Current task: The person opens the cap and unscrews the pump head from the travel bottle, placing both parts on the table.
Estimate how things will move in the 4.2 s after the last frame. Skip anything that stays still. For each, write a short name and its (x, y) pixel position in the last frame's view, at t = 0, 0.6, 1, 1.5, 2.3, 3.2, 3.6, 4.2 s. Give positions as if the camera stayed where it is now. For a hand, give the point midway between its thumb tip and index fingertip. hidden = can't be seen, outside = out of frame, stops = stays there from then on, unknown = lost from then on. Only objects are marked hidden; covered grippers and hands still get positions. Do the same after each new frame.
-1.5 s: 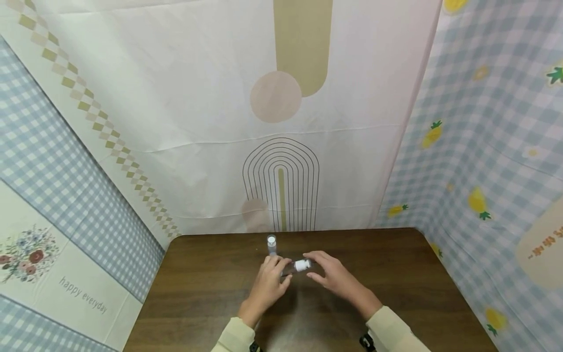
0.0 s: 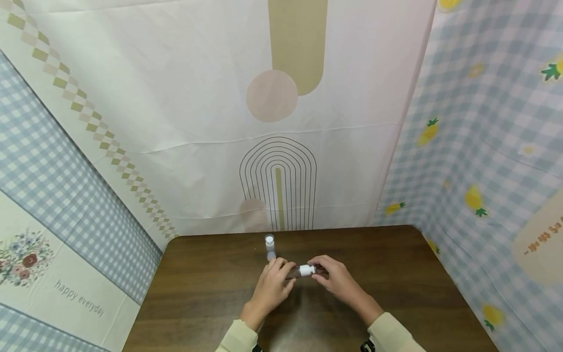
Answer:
clear plastic cap: (311, 270) (315, 268) (317, 266) (320, 263) (332, 260) stops
right hand: (312, 270) (316, 269) (320, 267) (325, 263) (331, 260) (334, 263) (333, 263) (332, 258)

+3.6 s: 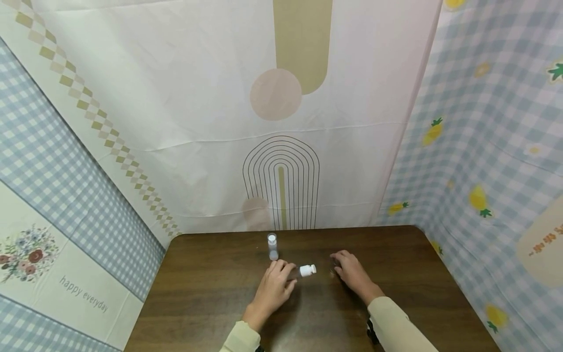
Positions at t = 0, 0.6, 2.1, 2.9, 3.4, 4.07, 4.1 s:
clear travel bottle body: (293, 274) (295, 273) (305, 276) (307, 278) stops
white pump head: (307, 271) (308, 271) (319, 273) (320, 276) stops
left hand: (298, 273) (298, 273) (308, 275) (310, 278) stops
right hand: (335, 263) (335, 257) (319, 272) stops

